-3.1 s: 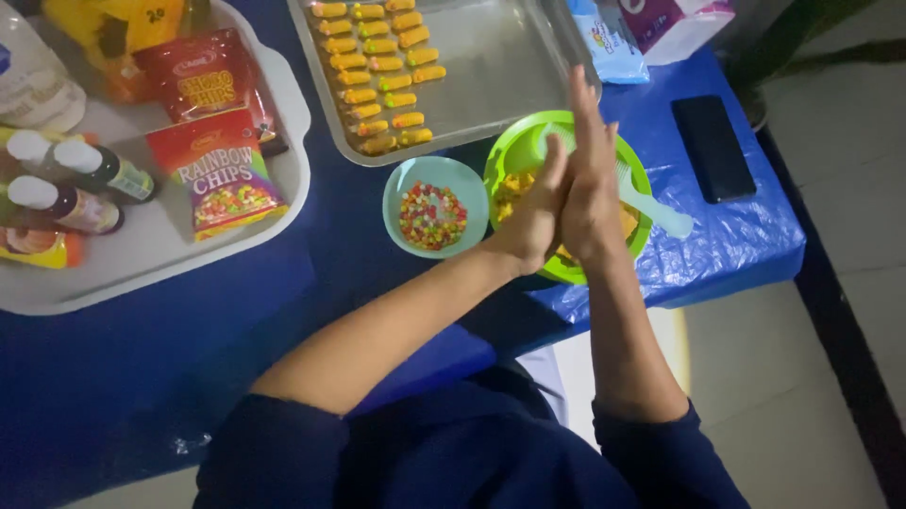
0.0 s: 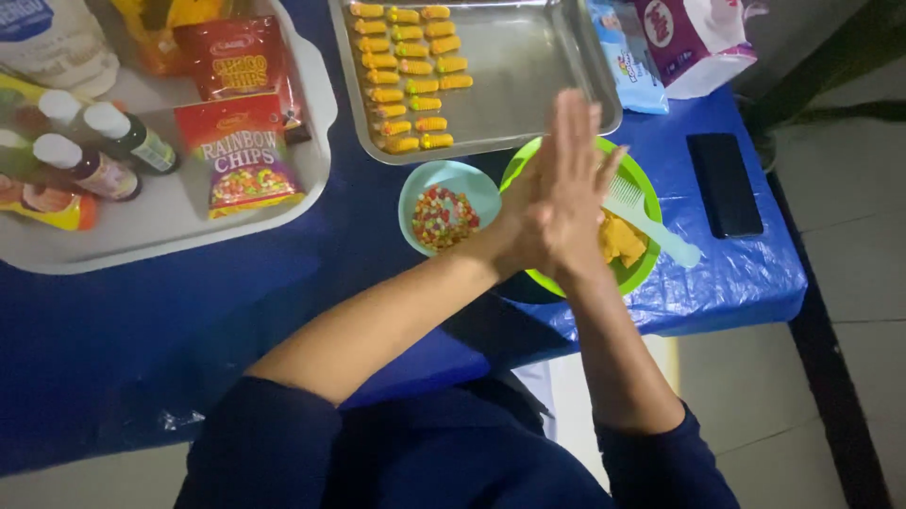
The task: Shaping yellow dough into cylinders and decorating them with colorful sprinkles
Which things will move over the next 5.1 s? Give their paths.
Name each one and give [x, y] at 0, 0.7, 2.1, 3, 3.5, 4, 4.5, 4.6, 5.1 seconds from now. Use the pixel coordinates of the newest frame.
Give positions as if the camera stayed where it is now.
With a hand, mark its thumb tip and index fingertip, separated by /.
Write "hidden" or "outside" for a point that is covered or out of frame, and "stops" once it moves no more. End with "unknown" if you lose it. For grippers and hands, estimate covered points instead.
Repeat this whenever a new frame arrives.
pale blue plastic comb: [628, 208] [628, 208] [628, 208] [601, 190] [616, 191] [595, 182] [582, 180] [587, 190] [609, 197]
small yellow dough cylinder: hidden [582, 200] [664, 165] [632, 139] [607, 177] [612, 190] [604, 179] [602, 177] [596, 168]
left hand: [536, 189]/[566, 127] [588, 163]/[612, 149] [531, 94]/[527, 67] [581, 152]/[589, 137] [565, 144]/[594, 127] [589, 158]/[602, 139] [573, 156]/[590, 127] [577, 159]/[589, 135] [574, 150]/[582, 141]
right hand: [584, 132]/[601, 57] [637, 133]/[645, 54] [652, 151]/[651, 150] [628, 130]/[629, 133] [623, 175]/[618, 164] [633, 135]/[630, 75] [602, 127]/[598, 69] [610, 120]/[605, 61] [681, 134]/[671, 109]

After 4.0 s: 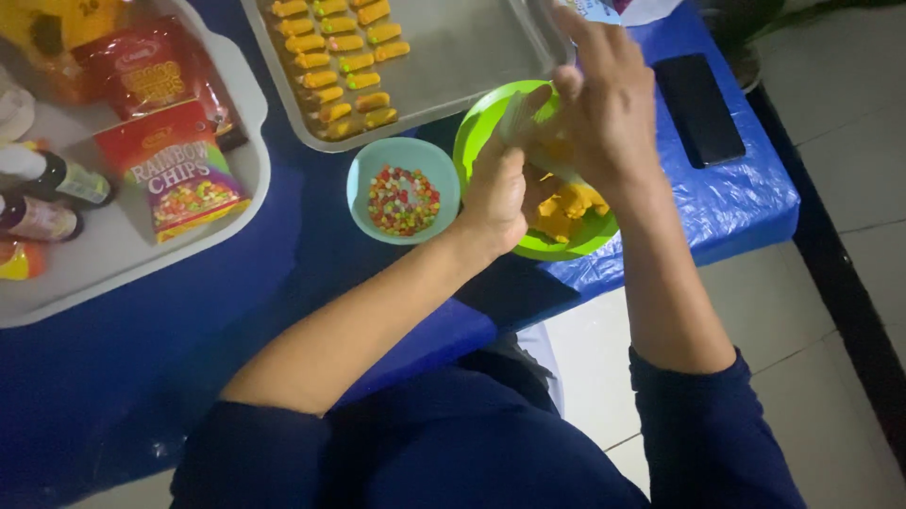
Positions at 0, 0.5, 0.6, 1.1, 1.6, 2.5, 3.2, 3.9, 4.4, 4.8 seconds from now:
pale blue plastic comb: [545, 139] [534, 138] [543, 148] [568, 151] [553, 151] [590, 157] stops
small yellow dough cylinder: [558, 146] [552, 134] [551, 132] [546, 123] [543, 121] [578, 102] [483, 148] [387, 203] [295, 198] [301, 201]
left hand: [533, 114]/[547, 90] [515, 115]/[532, 79] [521, 117]/[534, 88] [517, 108]/[529, 96] [512, 114]/[529, 91] [503, 88]/[492, 40] [459, 79]/[529, 84] [370, 153]/[414, 157] [273, 164]/[309, 122] [276, 167]/[311, 126]
right hand: [563, 82]/[558, 13] [533, 78]/[525, 13] [540, 69]/[532, 2] [619, 70]/[608, 43] [558, 133]/[550, 114] [591, 106]/[580, 100] [494, 171]/[490, 103] [384, 232]/[373, 187] [399, 169]/[401, 177] [397, 186]/[413, 186]

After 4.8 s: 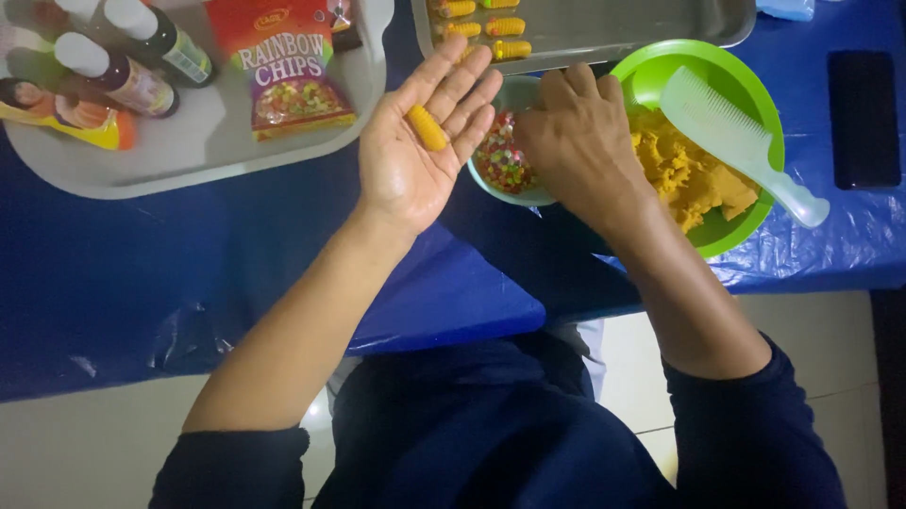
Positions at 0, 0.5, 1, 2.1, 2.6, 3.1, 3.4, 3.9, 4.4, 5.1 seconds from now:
small yellow dough cylinder: [428, 127] [438, 135] [431, 132] [452, 144] [440, 140] [432, 138] [435, 139] [428, 137] [432, 140] [423, 139]
left hand: [416, 82]/[459, 40] [422, 96]/[469, 46] [417, 92]/[458, 41] [447, 108]/[491, 66] [426, 99]/[477, 55] [420, 99]/[475, 50] [424, 99]/[475, 47] [423, 95]/[462, 39] [394, 83]/[464, 44] [408, 99]/[441, 41]
right hand: [524, 133]/[542, 137] [527, 140]/[539, 136] [539, 125]/[548, 130] [472, 121]/[473, 125] [457, 136]/[442, 119] [447, 148]/[432, 117] [472, 133]/[465, 104] [530, 133]/[538, 139] [504, 138]/[524, 135] [439, 150]/[444, 149]

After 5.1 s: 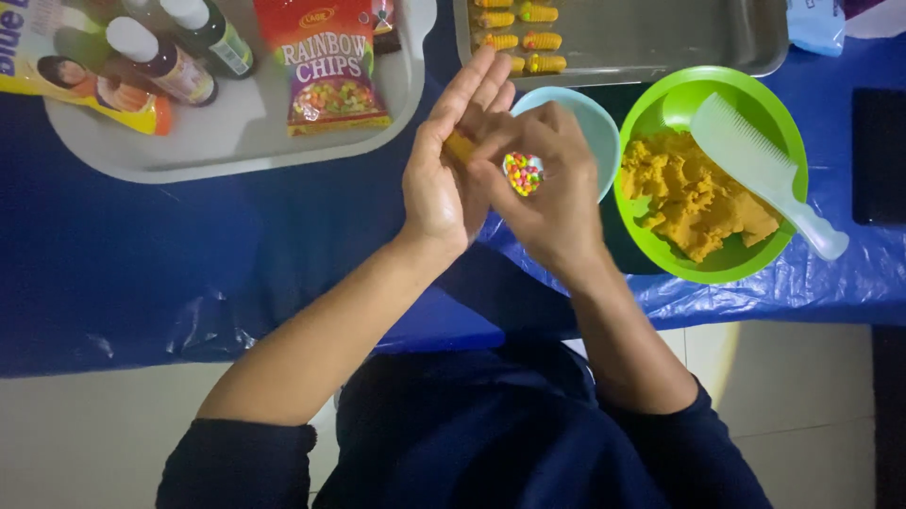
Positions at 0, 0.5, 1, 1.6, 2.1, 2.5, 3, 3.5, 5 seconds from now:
pale blue plastic comb: [764, 174] [764, 174] [764, 174] [764, 174] [764, 174] [764, 174] [764, 174] [793, 152] [844, 153]
small yellow dough cylinder: [460, 147] [455, 143] [450, 132] [610, 30] [575, 11] [572, 8] [582, 6] stops
left hand: [449, 108]/[485, 53] [452, 113]/[493, 64] [402, 93]/[473, 25] [426, 104]/[481, 46] [449, 107]/[505, 77] [448, 104]/[507, 78] [444, 104]/[504, 77] [466, 116]/[517, 88] [476, 122]/[519, 97]
right hand: [478, 160]/[482, 159] [460, 150]/[475, 146] [472, 151]/[487, 137] [611, 40]/[631, 21] [587, 11]/outside outside outside [776, 163]/[809, 124] [716, 163]/[712, 116]

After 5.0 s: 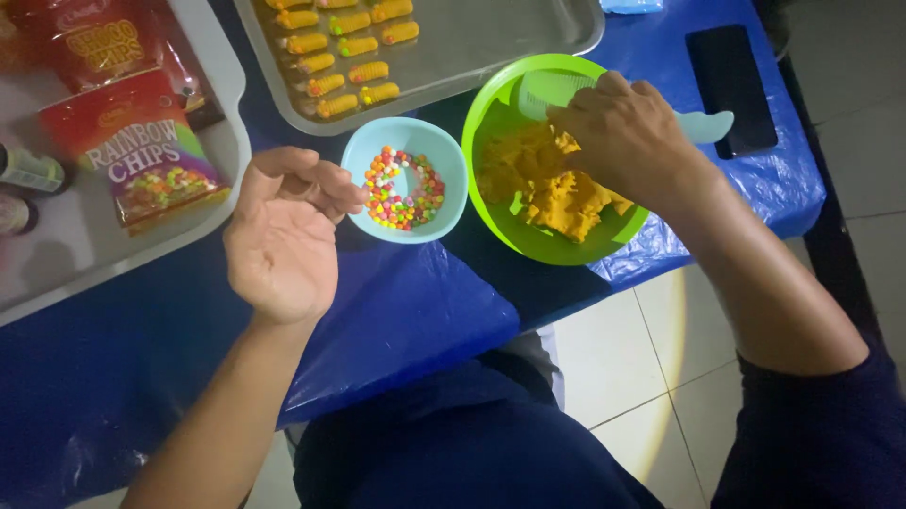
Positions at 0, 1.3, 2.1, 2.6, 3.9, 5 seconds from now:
small yellow dough piece: hidden [610, 107] [534, 153] hidden hidden hidden
left hand: [261, 206]/[311, 162] [467, 115]/[496, 77] [534, 63]/[624, 63] [472, 39]/[529, 23] [538, 93]/[605, 70] [440, 78]/[499, 41]
right hand: [568, 151]/[550, 109] [601, 115]/[594, 101] [539, 152]/[541, 144] [586, 142]/[562, 117] [586, 224]/[576, 68] [556, 176]/[549, 148]

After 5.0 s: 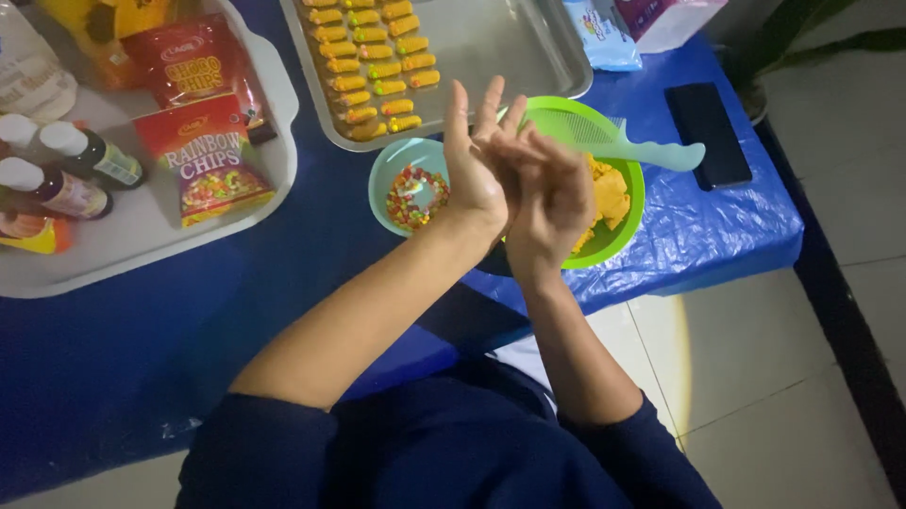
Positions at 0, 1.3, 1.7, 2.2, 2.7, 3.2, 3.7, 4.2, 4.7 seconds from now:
small yellow dough piece: hidden hidden hidden hidden hidden [528, 167] [537, 158] [546, 148] [543, 141]
left hand: [454, 88]/[502, 74] [504, 108]/[588, 89] [489, 102]/[579, 85] [479, 107]/[578, 97] [468, 164]/[491, 93] [477, 91]/[571, 92] [523, 104]/[577, 94] [544, 115]/[573, 93] [538, 107]/[580, 92]
right hand: [543, 157]/[537, 137] [508, 223]/[493, 75] [512, 224]/[498, 81] [506, 184]/[525, 68] [501, 152]/[496, 40] [576, 68]/outside [547, 70]/outside unknown

